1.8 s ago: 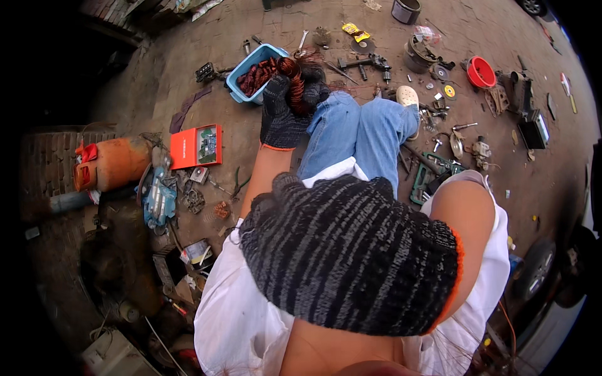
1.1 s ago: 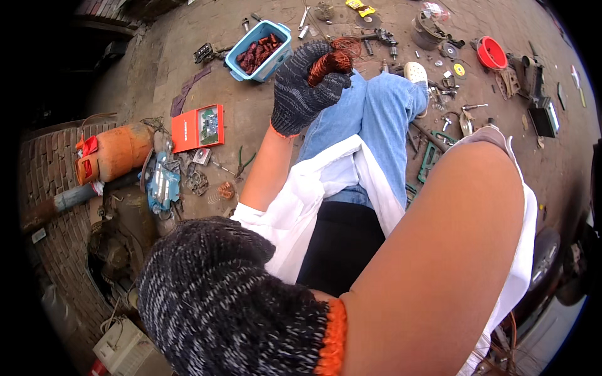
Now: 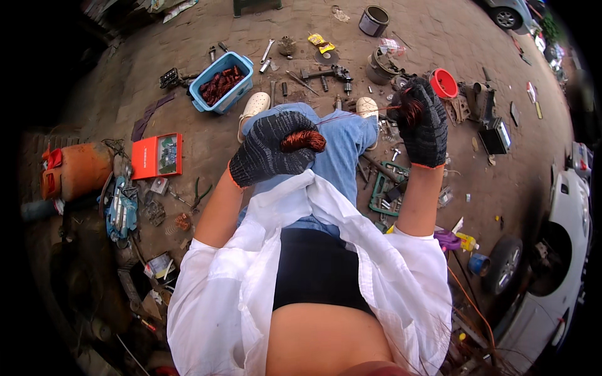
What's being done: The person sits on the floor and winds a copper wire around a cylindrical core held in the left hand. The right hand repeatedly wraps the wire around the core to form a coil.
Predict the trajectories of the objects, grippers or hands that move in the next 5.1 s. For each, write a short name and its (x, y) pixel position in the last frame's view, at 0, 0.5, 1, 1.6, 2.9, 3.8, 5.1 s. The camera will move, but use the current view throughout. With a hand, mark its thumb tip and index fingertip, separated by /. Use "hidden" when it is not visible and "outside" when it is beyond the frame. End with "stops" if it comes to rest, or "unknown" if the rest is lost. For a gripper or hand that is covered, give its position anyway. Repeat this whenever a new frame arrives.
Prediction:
copper wire coil: (303, 142) (257, 148) (195, 143) (206, 114) (279, 121) (185, 142) (253, 152)
left hand: (305, 153)/(311, 135) (260, 165)/(268, 140) (200, 154)/(201, 137) (210, 120)/(214, 121) (282, 134)/(287, 119) (186, 150)/(186, 136) (259, 160)/(262, 141)
right hand: (395, 109)/(406, 85) (466, 90)/(463, 90) (502, 123)/(498, 119) (482, 112)/(486, 108) (442, 149)/(440, 139) (514, 190)/(518, 188) (289, 137)/(282, 135)

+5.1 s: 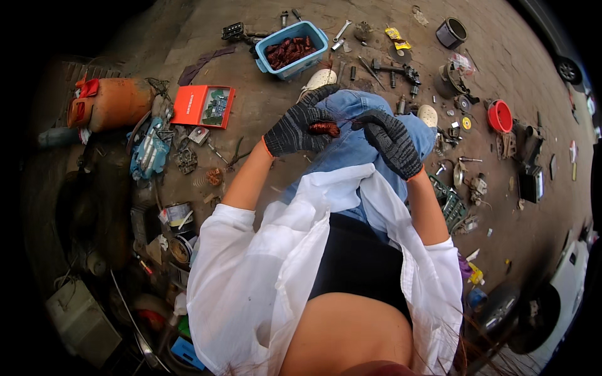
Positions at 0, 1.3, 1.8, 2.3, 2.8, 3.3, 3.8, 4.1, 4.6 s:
copper wire coil: (324, 129) (265, 114) (367, 151) (361, 141) (354, 138) (276, 103) (241, 109) (367, 125) (393, 140)
left hand: (328, 139)/(336, 121) (264, 121)/(269, 101) (369, 162)/(374, 147) (367, 157)/(368, 140) (355, 151)/(356, 138) (276, 107)/(279, 108) (247, 112)/(244, 109) (368, 137)/(383, 115) (395, 151)/(394, 152)
right hand: (369, 127)/(361, 122) (437, 143)/(433, 138) (402, 141)/(397, 129) (418, 143)/(386, 126) (401, 151)/(393, 142) (477, 167)/(476, 160) (489, 173)/(489, 167) (447, 154)/(444, 143) (486, 162)/(487, 154)

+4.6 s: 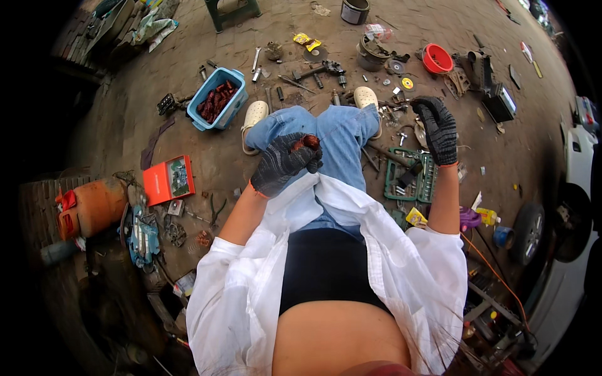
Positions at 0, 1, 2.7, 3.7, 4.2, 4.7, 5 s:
copper wire coil: (307, 143) (341, 141) (345, 147) (341, 156) (341, 152) (333, 149) (337, 179)
left hand: (312, 151)/(316, 152) (348, 155)/(350, 145) (351, 161)/(358, 155) (340, 154)/(353, 152) (348, 162)/(349, 154) (344, 161)/(344, 151) (341, 190)/(346, 160)
right hand: (421, 109)/(418, 100) (375, 141)/(378, 113) (384, 137)/(383, 130) (371, 140)/(367, 134) (383, 123)/(368, 115) (394, 133)/(386, 124) (435, 133)/(425, 128)

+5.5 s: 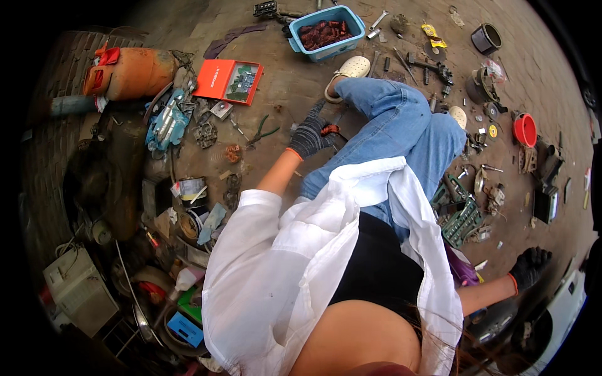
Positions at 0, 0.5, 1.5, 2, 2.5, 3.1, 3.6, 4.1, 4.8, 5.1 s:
copper wire coil: (330, 130) (324, 145) (248, 100) (305, 75) (429, 138) (429, 139) (433, 150) (419, 148) (424, 142) (428, 142)
left hand: (332, 132)/(331, 123) (323, 151)/(324, 144) (251, 107)/(247, 100) (305, 64)/(314, 67) (429, 120)/(445, 125) (427, 162)/(435, 131) (422, 165)/(440, 134) (421, 157)/(430, 143) (427, 159)/(434, 136) (423, 150)/(429, 139)
right hand: (546, 257)/(547, 255) (551, 277)/(549, 278) (551, 275)/(552, 273) (501, 154)/(493, 143) (427, 182)/(431, 160) (439, 175)/(441, 162) (424, 174)/(430, 165) (426, 182)/(431, 176) (432, 168)/(437, 160) (420, 170)/(424, 162)

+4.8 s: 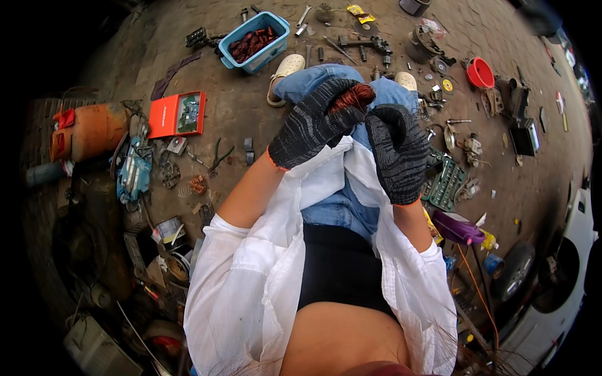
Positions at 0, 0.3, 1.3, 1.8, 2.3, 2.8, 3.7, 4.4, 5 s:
copper wire coil: (352, 99) (358, 99) (335, 121) (335, 133) (303, 102) (314, 101) (317, 106) (315, 109) (312, 109)
left hand: (361, 114)/(361, 89) (354, 107)/(359, 96) (333, 128)/(351, 119) (336, 145)/(347, 122) (293, 96)/(321, 87) (322, 110)/(324, 90) (327, 111)/(320, 86) (325, 115)/(317, 84) (323, 115)/(317, 83)
right hand: (372, 123)/(375, 113) (360, 130)/(361, 121) (359, 147)/(352, 129) (357, 141)/(346, 131) (362, 131)/(365, 120) (356, 134)/(353, 127) (346, 122)/(344, 125) (347, 119)/(341, 125) (343, 115)/(339, 120)

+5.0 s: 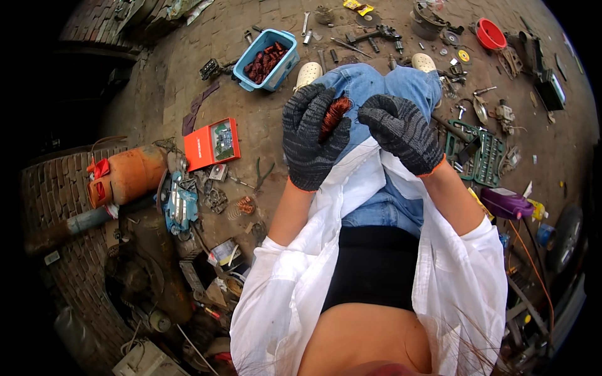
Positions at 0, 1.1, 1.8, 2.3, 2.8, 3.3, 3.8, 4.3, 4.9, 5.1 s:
left hand: (346, 120)/(331, 91) (344, 119)/(333, 96) (347, 122)/(334, 98) (324, 113)/(334, 102) (335, 116)/(335, 102) (337, 119)/(334, 101) stops
right hand: (364, 116)/(362, 122) (357, 121)/(359, 116) (357, 120)/(358, 125) (353, 137)/(349, 129) (354, 134)/(346, 125) (352, 132)/(345, 125) (352, 118)/(351, 122) (347, 120)/(346, 122) (347, 135)/(345, 123) (351, 138)/(344, 126)

